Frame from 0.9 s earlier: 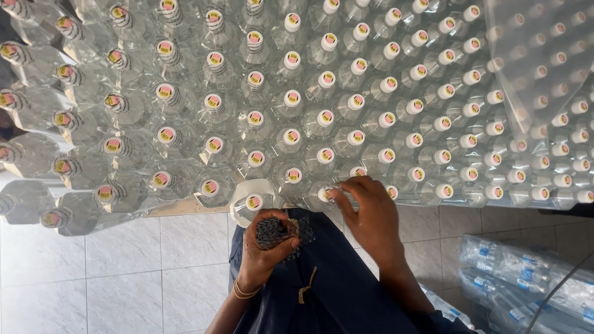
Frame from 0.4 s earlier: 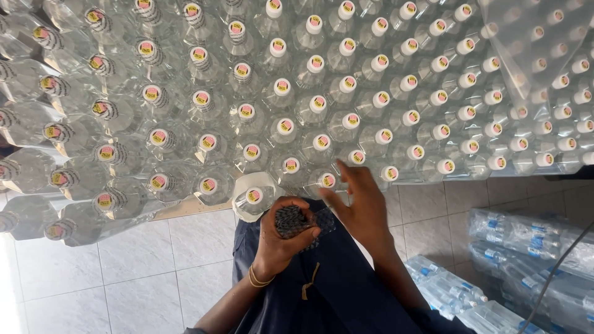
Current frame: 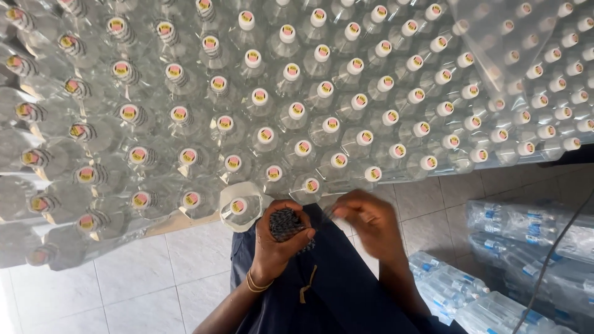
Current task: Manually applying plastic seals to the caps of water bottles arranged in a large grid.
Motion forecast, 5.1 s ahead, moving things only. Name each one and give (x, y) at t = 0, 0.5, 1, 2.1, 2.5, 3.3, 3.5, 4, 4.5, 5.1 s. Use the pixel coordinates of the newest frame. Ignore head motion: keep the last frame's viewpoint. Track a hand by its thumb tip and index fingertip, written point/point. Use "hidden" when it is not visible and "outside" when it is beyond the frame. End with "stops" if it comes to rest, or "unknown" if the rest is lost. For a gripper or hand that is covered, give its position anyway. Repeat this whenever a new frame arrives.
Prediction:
bundle of dark printed plastic seals: (287, 225) (287, 225) (291, 222) (301, 216) (305, 211) (284, 221) (274, 225) (274, 223) (277, 226) (304, 213)
clear printed plastic cap seal: (324, 215) (353, 155) (350, 159) (342, 161) stops
clear printed plastic cap seal: hidden hidden hidden hidden hidden (326, 135) (318, 140) (308, 145) stops
left hand: (313, 231)/(301, 211) (314, 228)/(301, 210) (319, 225)/(305, 208) (331, 226)/(313, 199) (335, 225)/(316, 194) (314, 220)/(296, 204) (303, 223)/(285, 206) (302, 223)/(285, 206) (306, 226)/(289, 210) (336, 226)/(314, 196)
right hand: (338, 212)/(332, 212) (358, 149)/(360, 161) (354, 150)/(359, 162) (330, 221)/(325, 207) (329, 213)/(321, 207) (321, 130)/(323, 134) (318, 130)/(328, 138) (304, 149)/(313, 139) (302, 164)/(308, 139) (327, 215)/(317, 206)

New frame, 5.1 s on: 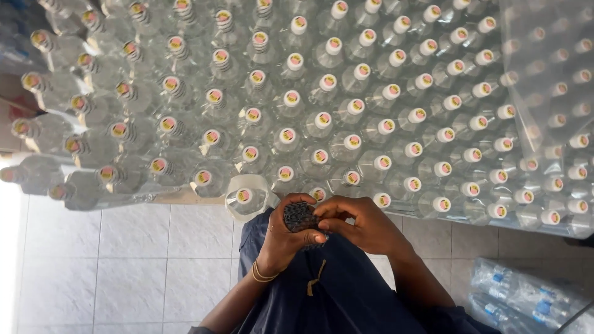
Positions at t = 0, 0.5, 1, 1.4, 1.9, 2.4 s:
bundle of dark printed plastic seals: (300, 216) (308, 215) (301, 219) (286, 224) (285, 221) (289, 220)
clear printed plastic cap seal: hidden (331, 213) (368, 166) (368, 134) (352, 139) (352, 141)
left hand: (326, 238)/(314, 203) (336, 227)/(323, 202) (328, 230)/(317, 208) (311, 232)/(300, 213) (309, 228)/(300, 211) (316, 229)/(306, 209)
right hand: (321, 225)/(314, 213) (345, 218)/(334, 202) (372, 165)/(366, 163) (377, 124)/(379, 134) (353, 134)/(359, 142) (341, 151)/(353, 134)

